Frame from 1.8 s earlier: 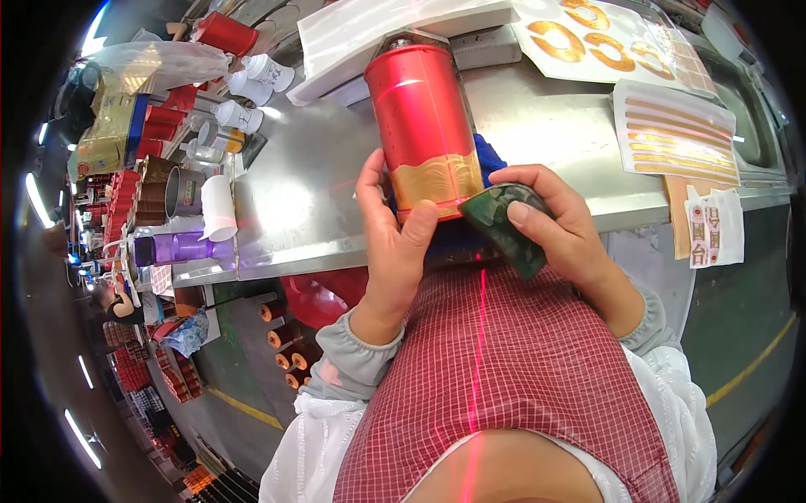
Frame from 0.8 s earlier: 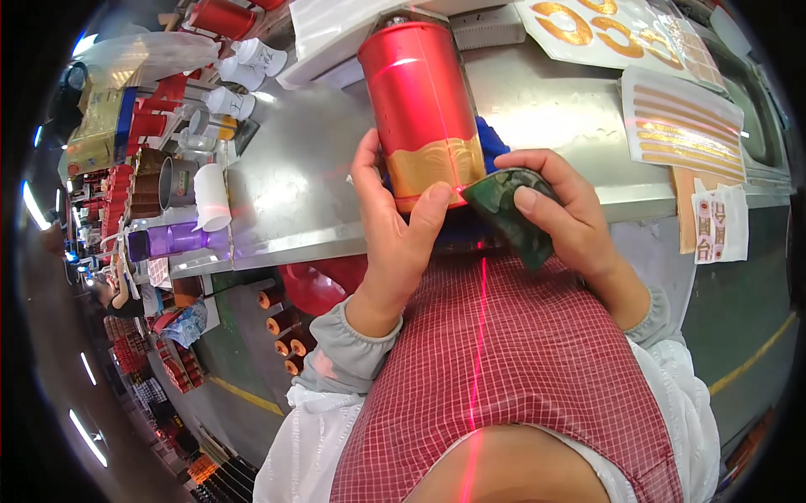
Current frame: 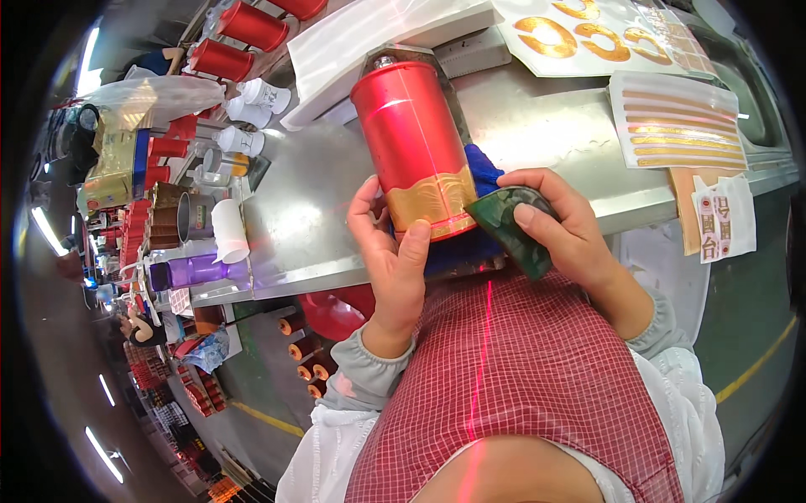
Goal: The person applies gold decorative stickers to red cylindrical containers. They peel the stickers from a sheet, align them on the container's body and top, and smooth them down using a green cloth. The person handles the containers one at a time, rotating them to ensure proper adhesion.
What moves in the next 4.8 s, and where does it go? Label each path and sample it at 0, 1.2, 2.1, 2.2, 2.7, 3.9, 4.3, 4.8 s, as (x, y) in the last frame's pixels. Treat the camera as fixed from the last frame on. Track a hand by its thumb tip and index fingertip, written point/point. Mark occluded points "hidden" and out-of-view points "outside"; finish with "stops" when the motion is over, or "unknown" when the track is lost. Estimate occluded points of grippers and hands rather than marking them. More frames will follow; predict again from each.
dark green smoothing cloth: (513, 226) (481, 211) (491, 211) (492, 212) (525, 197) (457, 218) (481, 212) (493, 208)
left hand: (423, 221)/(374, 179) (425, 244)/(397, 213) (422, 258)/(393, 229) (432, 253)/(422, 237) (422, 246)/(410, 242) (457, 225)/(401, 165) (447, 233)/(385, 181) (455, 215)/(398, 162)
right hand: (519, 210)/(501, 183) (475, 207)/(471, 162) (486, 201)/(485, 158) (493, 200)/(491, 159) (526, 183)/(523, 141) (469, 207)/(462, 158) (479, 204)/(475, 163) (484, 201)/(481, 162)

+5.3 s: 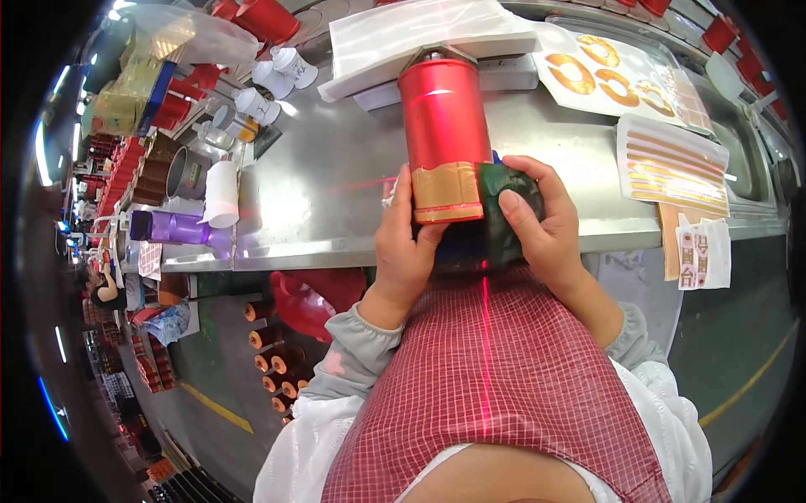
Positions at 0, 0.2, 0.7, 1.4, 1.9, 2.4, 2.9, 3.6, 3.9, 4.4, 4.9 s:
red bottle with gold band and lettering: (445, 138) (446, 138) (444, 138) (452, 141) (476, 146) (490, 144) (428, 187) (238, 368) (283, 371) (283, 338) (282, 334)
left hand: (448, 222)/(403, 174) (420, 241)/(392, 206) (440, 225)/(404, 188) (402, 62)/(435, 76) (407, 62)/(437, 68) (440, 64)/(449, 78) (344, 106)/(354, 100) (205, 375)/(205, 380) (269, 372)/(267, 376) (275, 340)/(274, 345) (280, 337)/(276, 341)
right hand: (505, 197)/(507, 163) (506, 198)/(506, 165) (502, 202)/(502, 166) (486, 223)/(499, 156) (527, 209)/(531, 153) (542, 206)/(543, 155) (506, 238)/(502, 209) (375, 256)/(337, 252) (332, 240)/(306, 222) (314, 240)/(284, 220) (321, 256)/(286, 232)

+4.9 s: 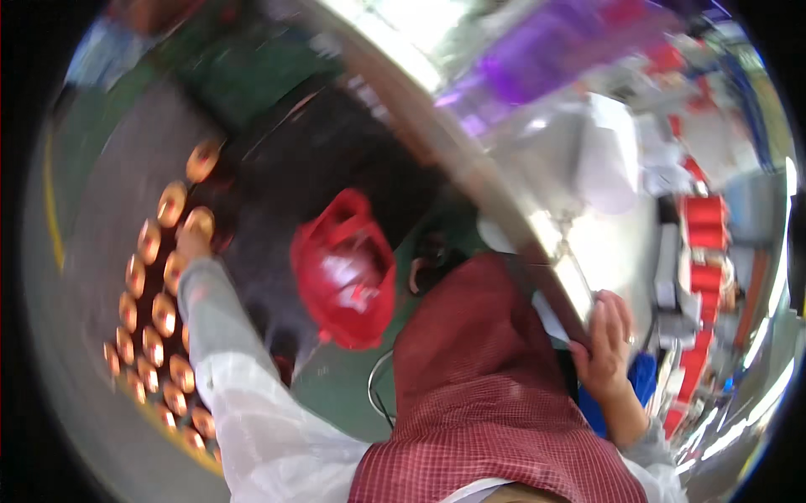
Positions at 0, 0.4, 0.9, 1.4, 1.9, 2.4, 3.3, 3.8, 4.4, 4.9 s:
dark green smoothing cloth: hidden (599, 310) hidden hidden hidden (753, 363) (674, 344) hidden hidden hidden
plain red bottle: hidden (697, 200) (697, 200) (697, 200) (726, 273) (735, 372) (651, 297) (584, 299) (560, 289) (560, 284)
left hand: (201, 230)/(190, 227) (293, 242)/(263, 226) (616, 338)/(616, 329) (607, 332)/(608, 328) (629, 337)/(636, 319) (714, 387)/(759, 331) (690, 341)/(693, 284) (625, 378)/(640, 324) (627, 378)/(638, 327) (623, 374)/(634, 330)
right hand: (572, 343)/(597, 302) (552, 344)/(576, 303) (721, 253)/(723, 244) (715, 214)/(717, 218) (738, 261)/(739, 267) (755, 356)/(755, 350) (668, 362)/(684, 311) (684, 354)/(694, 343) (658, 350)/(659, 344) (656, 349)/(661, 345)

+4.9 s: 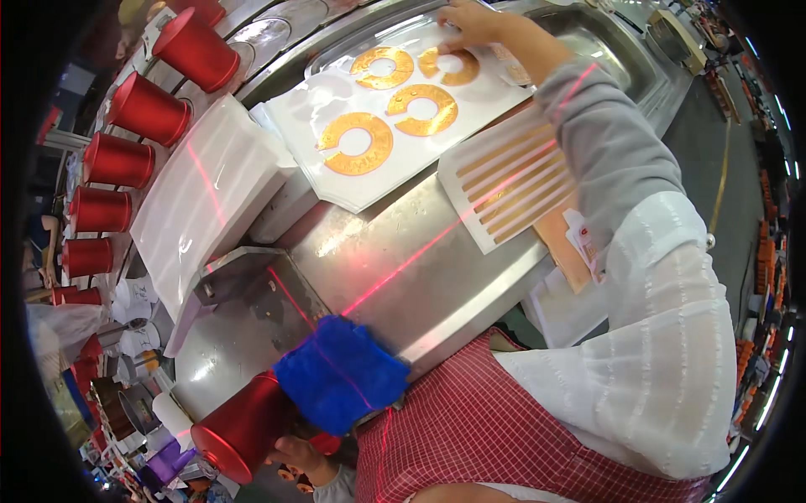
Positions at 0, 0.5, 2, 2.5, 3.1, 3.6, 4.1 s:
dark green smoothing cloth: hidden hidden hidden (256, 415) (260, 430) (232, 416) (236, 426)
plain red bottle: (246, 425) (252, 428) (252, 364) (253, 364) (255, 358) stops
gold ring sticker: (450, 64) (447, 40) (220, 501) (203, 497) (211, 489) (213, 483) (207, 483)
left hand: (282, 437)/(241, 431) (286, 431)/(248, 425) (254, 461)/(197, 436) (246, 450)/(194, 431) (236, 453)/(204, 435) (234, 459)/(198, 428) (228, 456)/(195, 423)
right hand: (449, 53)/(451, 30) (445, 36)/(454, 27) (214, 418)/(216, 412) (183, 393)/(197, 390) (211, 428)/(206, 397) (224, 434)/(199, 398) (239, 446)/(204, 407)

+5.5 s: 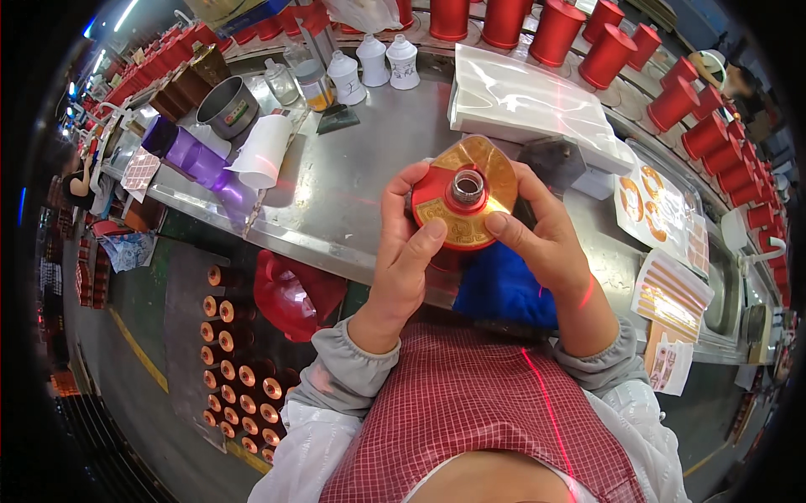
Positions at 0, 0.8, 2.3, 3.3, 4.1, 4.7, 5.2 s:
dark green smoothing cloth: (523, 214) (519, 210) (514, 210) (515, 207) (519, 195) hidden hidden
gold ring sticker: (469, 191) (465, 190) (457, 197) (454, 206) (461, 197) (454, 196) (454, 193)
left hand: (441, 221)/(423, 164) (456, 221)/(421, 163) (464, 251)/(454, 231) (476, 239)/(397, 174) (491, 258)/(456, 224) (488, 261)/(443, 210) (406, 211)/(402, 150)
right hand: (487, 220)/(482, 166) (486, 207)/(478, 168) (483, 204)/(479, 180) (477, 217)/(483, 185) (482, 201)/(481, 178) (479, 136)/(442, 146) (483, 250)/(502, 175)

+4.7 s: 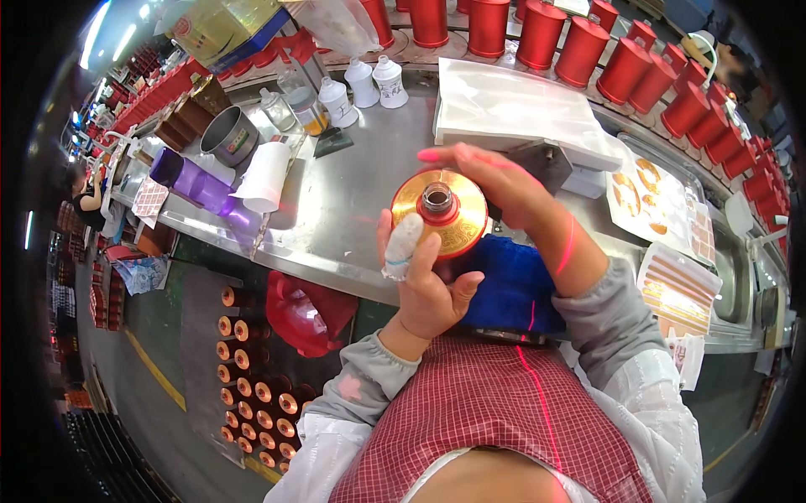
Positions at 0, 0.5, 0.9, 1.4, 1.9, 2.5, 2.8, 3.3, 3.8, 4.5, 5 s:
left hand: (475, 272)/(427, 226) (389, 230)/(388, 171) (426, 229)/(399, 167) (418, 218)/(407, 165) (417, 211)/(411, 163) (428, 221)/(413, 163) (431, 223)/(411, 164) (417, 214)/(412, 166) (388, 190)/(411, 164) (422, 239)/(383, 187) (445, 235)/(397, 178)
right hand: (457, 151)/(426, 163) (471, 261)/(483, 186) (467, 269)/(484, 196) (477, 265)/(480, 199) (476, 267)/(481, 199) (476, 267)/(481, 200) (476, 268)/(482, 198) (479, 268)/(470, 210) (494, 258)/(457, 228) (497, 259)/(488, 202) (491, 262)/(483, 209)

